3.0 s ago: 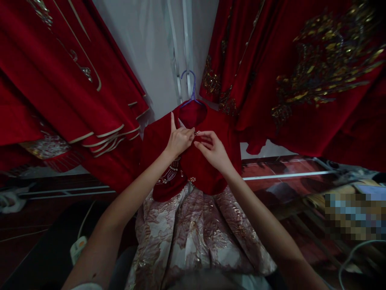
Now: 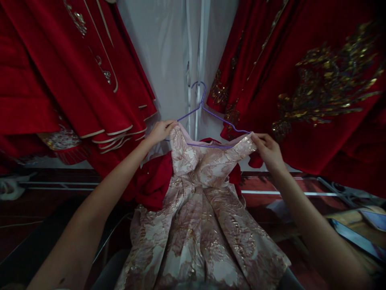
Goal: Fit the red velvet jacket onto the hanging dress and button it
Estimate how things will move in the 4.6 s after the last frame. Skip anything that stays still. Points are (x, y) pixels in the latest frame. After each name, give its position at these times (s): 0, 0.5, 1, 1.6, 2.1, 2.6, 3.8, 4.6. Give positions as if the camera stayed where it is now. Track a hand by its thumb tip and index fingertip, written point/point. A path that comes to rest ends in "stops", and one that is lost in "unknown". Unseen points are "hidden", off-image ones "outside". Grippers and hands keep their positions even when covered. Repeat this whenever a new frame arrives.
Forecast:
red velvet jacket: (156, 180) (156, 180) (156, 180) (156, 180) (156, 180) (156, 180) (156, 180) (170, 152)
pink brocade dress: (204, 213) (200, 220) (205, 216) (204, 216) (202, 212) stops
left hand: (176, 124)/(177, 125) (162, 156)/(158, 160) (206, 150)/(207, 153) (208, 154)/(209, 157) (166, 134)/(167, 138) (154, 139)/(155, 142) (149, 135)/(147, 137) (180, 127)/(180, 125)
right hand: (251, 136)/(251, 136) (241, 170)/(240, 172) (244, 149)/(243, 150) (247, 134)/(246, 135) (233, 124)/(237, 128) (234, 124)/(237, 126) (231, 126)/(234, 129) (208, 123)/(215, 124)

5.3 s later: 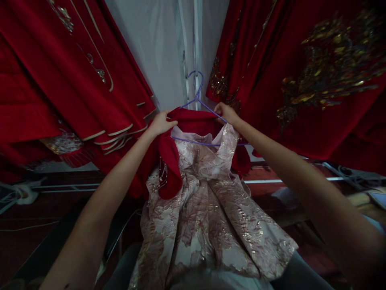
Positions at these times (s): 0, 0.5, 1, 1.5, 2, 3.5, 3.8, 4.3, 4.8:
red velvet jacket: (190, 125) (202, 124) (199, 127) (197, 149) (198, 152) (198, 148) stops
left hand: (176, 122)/(176, 117) (180, 126)/(177, 118) (185, 132)/(178, 124) (192, 145)/(195, 136) (193, 146)/(194, 142) (198, 145)/(206, 142) (198, 146)/(203, 142) (176, 156)/(180, 155) (186, 159)/(184, 153)
right hand: (216, 120)/(214, 114) (261, 128)/(258, 120) (215, 126)/(219, 126) (201, 139)/(201, 135) (199, 142)/(200, 139) (217, 161)/(217, 150) (218, 168)/(218, 160) (193, 162)/(194, 156) (189, 155)/(189, 151)

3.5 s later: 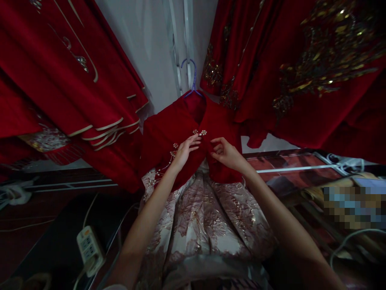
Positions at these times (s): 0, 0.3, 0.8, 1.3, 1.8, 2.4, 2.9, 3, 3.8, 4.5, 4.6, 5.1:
left hand: (192, 138)/(200, 135) (192, 139)/(198, 135) (170, 150)/(174, 149) (180, 153)/(178, 147) (179, 152)/(178, 147) (180, 166)/(181, 161) (184, 174)/(183, 166) (187, 174)/(184, 169) (191, 173)/(189, 170) (190, 172)/(186, 166) (188, 171)/(184, 165) (192, 172)/(189, 170)
right hand: (212, 153)/(212, 142) (212, 161)/(212, 152) (187, 156)/(188, 150) (183, 148)/(183, 144) (183, 149)/(183, 144) (198, 155)/(195, 154) (203, 172)/(203, 166) (203, 170)/(203, 166) (194, 170)/(194, 164) (194, 170)/(196, 164) (196, 166)/(198, 161) (196, 169)/(195, 164)

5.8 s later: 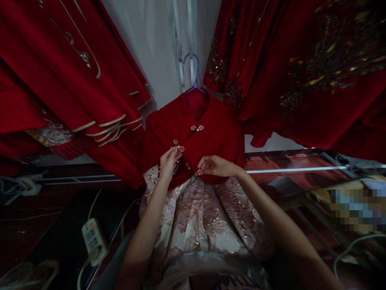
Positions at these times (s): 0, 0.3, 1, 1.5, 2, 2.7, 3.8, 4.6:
red velvet jacket: (194, 143) (194, 143) (196, 144) (197, 143) (196, 143) (193, 110) (152, 153) (158, 172)
pink brocade dress: (200, 214) (200, 214) (200, 214) (200, 214) (200, 214) (200, 214) (200, 193) (203, 195)
left hand: (178, 150)/(179, 149) (177, 148)/(178, 146) (195, 133)/(197, 130) (200, 130)/(199, 129) (199, 129)/(200, 130) (145, 115)/(140, 99) (147, 137)/(150, 139) (152, 114)/(154, 119)
right hand: (200, 173)/(199, 170) (199, 173)/(198, 170) (206, 178)/(203, 174) (209, 176)/(206, 171) (204, 167)/(202, 165) (217, 115)/(232, 108) (245, 102)/(244, 118) (255, 111)/(254, 115)

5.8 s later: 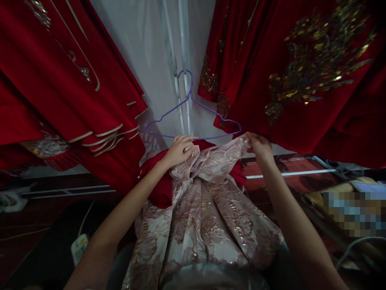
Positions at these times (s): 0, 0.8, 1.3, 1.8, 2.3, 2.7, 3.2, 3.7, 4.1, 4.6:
red velvet jacket: (157, 177) (157, 177) (157, 177) (157, 177) (157, 177) (149, 179) (155, 154) (168, 149) (167, 145) (190, 127)
pink brocade dress: (202, 205) (200, 203) (199, 205) (198, 204) (199, 202) (198, 203) (199, 205) (197, 222) stops
left hand: (196, 147)/(197, 150) (195, 143)/(197, 146) (143, 140)/(145, 146) (153, 124)/(156, 128) (146, 148)/(141, 137) (143, 160)/(141, 161) (169, 108)/(166, 109) (169, 114)/(168, 121) (169, 114)/(163, 120) (173, 121)/(172, 122)
right hand: (248, 134)/(247, 135) (221, 113)/(223, 117) (225, 111)/(229, 114) (223, 113)/(228, 116) (222, 114)/(227, 117) (221, 113)/(227, 117) (223, 115)/(229, 117) (197, 124)/(198, 124) unknown

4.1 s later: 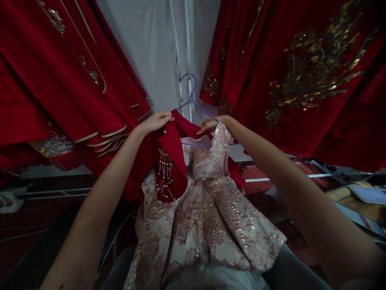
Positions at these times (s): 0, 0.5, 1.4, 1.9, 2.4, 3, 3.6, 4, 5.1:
red velvet jacket: (174, 147) (194, 130) (192, 153) (194, 153) (193, 154) (191, 154) (192, 153) (192, 152) (190, 151)
left hand: (173, 118)/(168, 123) (176, 124)/(176, 125) (193, 144)/(192, 139) (192, 146)/(186, 141) (189, 147)/(191, 142) (191, 147)/(193, 146) (194, 146)/(198, 148) (199, 165)/(198, 160) (177, 160)/(176, 155)

